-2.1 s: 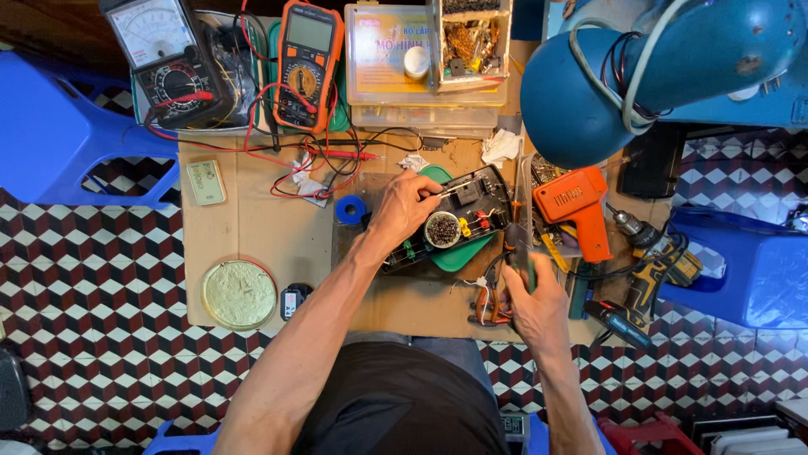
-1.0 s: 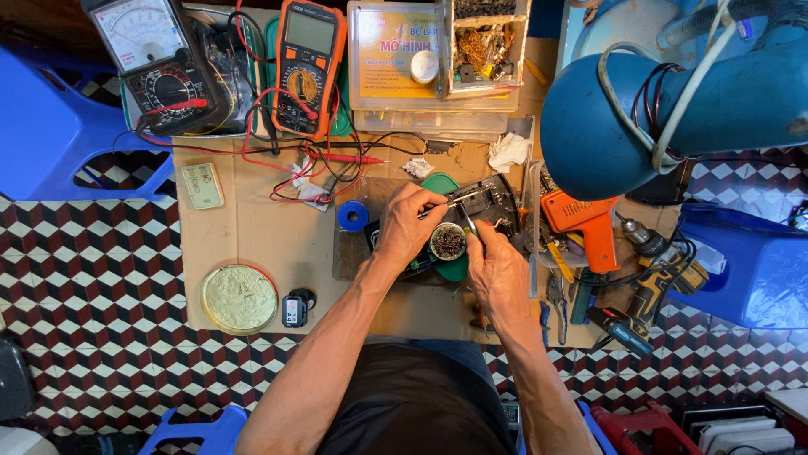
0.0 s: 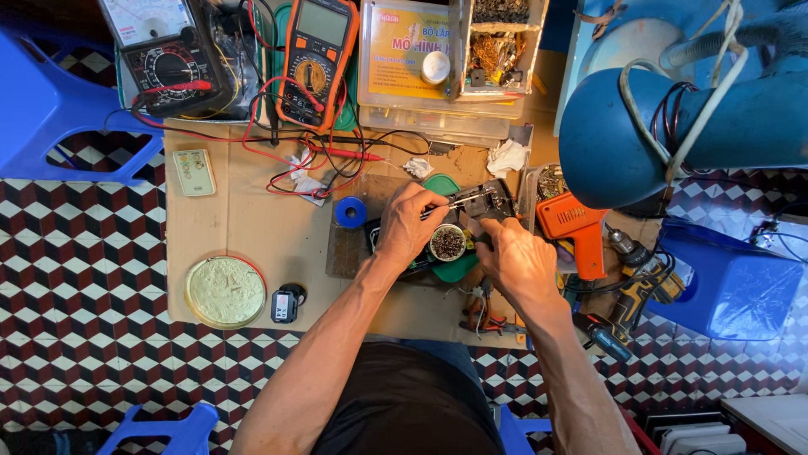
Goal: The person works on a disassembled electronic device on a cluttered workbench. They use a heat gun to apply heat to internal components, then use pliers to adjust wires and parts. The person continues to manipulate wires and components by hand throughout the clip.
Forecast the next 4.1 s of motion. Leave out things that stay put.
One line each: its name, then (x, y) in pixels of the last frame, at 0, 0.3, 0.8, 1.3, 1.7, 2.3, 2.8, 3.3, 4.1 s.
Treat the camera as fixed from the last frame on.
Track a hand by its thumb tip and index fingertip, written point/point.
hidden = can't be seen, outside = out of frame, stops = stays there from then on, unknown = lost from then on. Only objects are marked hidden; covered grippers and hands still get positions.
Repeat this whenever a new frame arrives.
green-handled utility knife: (482, 233) (484, 229) (503, 204) (522, 178) (530, 149) (506, 138) (473, 223) (478, 236) (484, 255)
right hand: (478, 245)/(485, 227) (482, 230)/(482, 218) (475, 223)/(483, 224) (471, 205)/(479, 209) (488, 187)/(487, 192) (476, 195)/(482, 191) (482, 222)/(482, 229) (474, 212)/(483, 225) (487, 236)/(476, 243)

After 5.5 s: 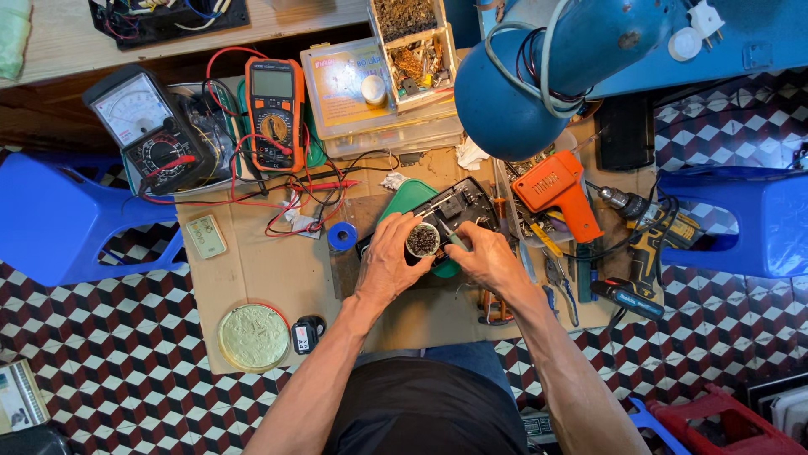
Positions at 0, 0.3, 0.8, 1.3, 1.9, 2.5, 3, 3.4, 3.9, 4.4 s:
green-handled utility knife: (458, 241) (462, 239) (523, 269) (521, 273) (521, 273) (521, 273) (521, 273) (521, 273) hidden hidden
orange soldering gun: (553, 186) (553, 186) (553, 186) (554, 183) (593, 257) (499, 296) (499, 312) (507, 307) (510, 281) (506, 276)
left hand: (429, 256)/(417, 216) (427, 257)/(417, 216) (426, 259)/(415, 219) (429, 267)/(407, 222) (402, 192)/(392, 188) (384, 216)/(387, 206) (395, 234)/(392, 231) (412, 227)/(408, 224) (424, 219)/(418, 219) (426, 219)/(419, 218)
right hand: (450, 247)/(459, 243) (453, 244)/(459, 245) (524, 274)/(540, 258) (564, 212)/(588, 186) (593, 286)/(618, 263) (479, 325)/(472, 301) (503, 331)/(501, 321) (495, 325)/(495, 312) (498, 301)/(488, 288) (495, 301)/(485, 285)

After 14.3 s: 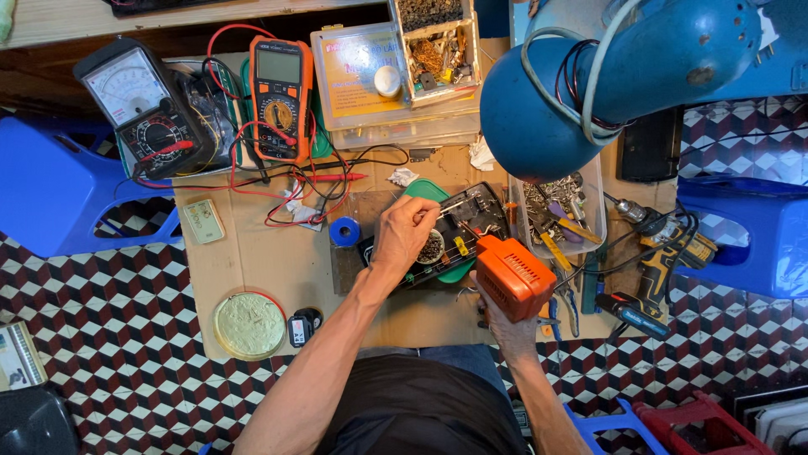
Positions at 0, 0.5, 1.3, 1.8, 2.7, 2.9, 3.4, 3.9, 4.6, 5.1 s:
orange soldering gun: (515, 276) (515, 302) (505, 301) (529, 281) (519, 270) stops
left hand: (433, 211)/(433, 207) (410, 209)/(408, 205) (406, 224)/(407, 218) (433, 214)/(430, 211) (437, 214)/(435, 209) stops
right hand: (476, 301)/(473, 280) (482, 317)/(480, 297) (486, 321)/(468, 303) (484, 285)/(490, 281) (476, 275)/(487, 264) (476, 277)/(485, 268) (475, 275)/(482, 271) (476, 274)/(484, 267) (475, 274)/(486, 262) (474, 276)/(481, 270)

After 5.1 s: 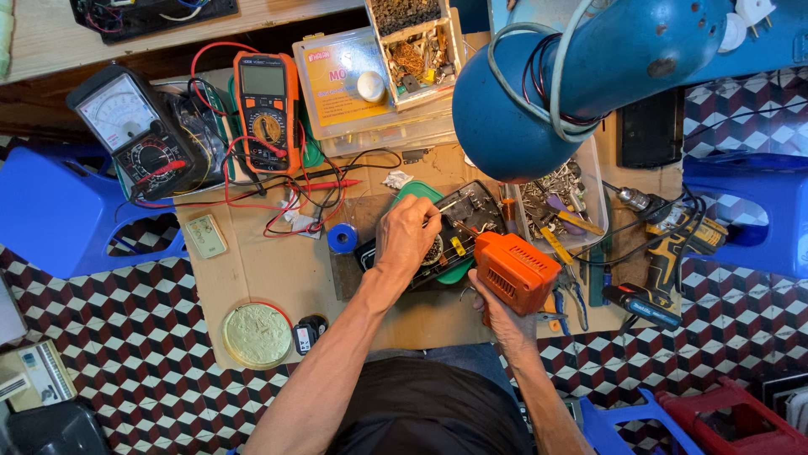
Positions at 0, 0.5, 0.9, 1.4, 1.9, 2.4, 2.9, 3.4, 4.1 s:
orange soldering gun: (516, 270) (515, 271) (520, 271) (517, 270) (515, 270) (516, 270) (535, 290) (583, 200) (555, 193)
left hand: (436, 219)/(433, 217) (430, 215)/(428, 209) (383, 216)/(378, 206) (385, 223)/(381, 212) (389, 224)/(383, 213) (393, 227)/(386, 214) (387, 228)/(382, 212) (380, 229)/(376, 215) (388, 232)/(386, 217)
right hand: (472, 280)/(480, 273) (472, 279)/(481, 267) (476, 278)/(487, 263) (473, 280)/(485, 264) (472, 280)/(482, 267) (473, 278)/(485, 261) (496, 293)/(511, 280) (600, 221)/(622, 199) (534, 308)/(532, 311)

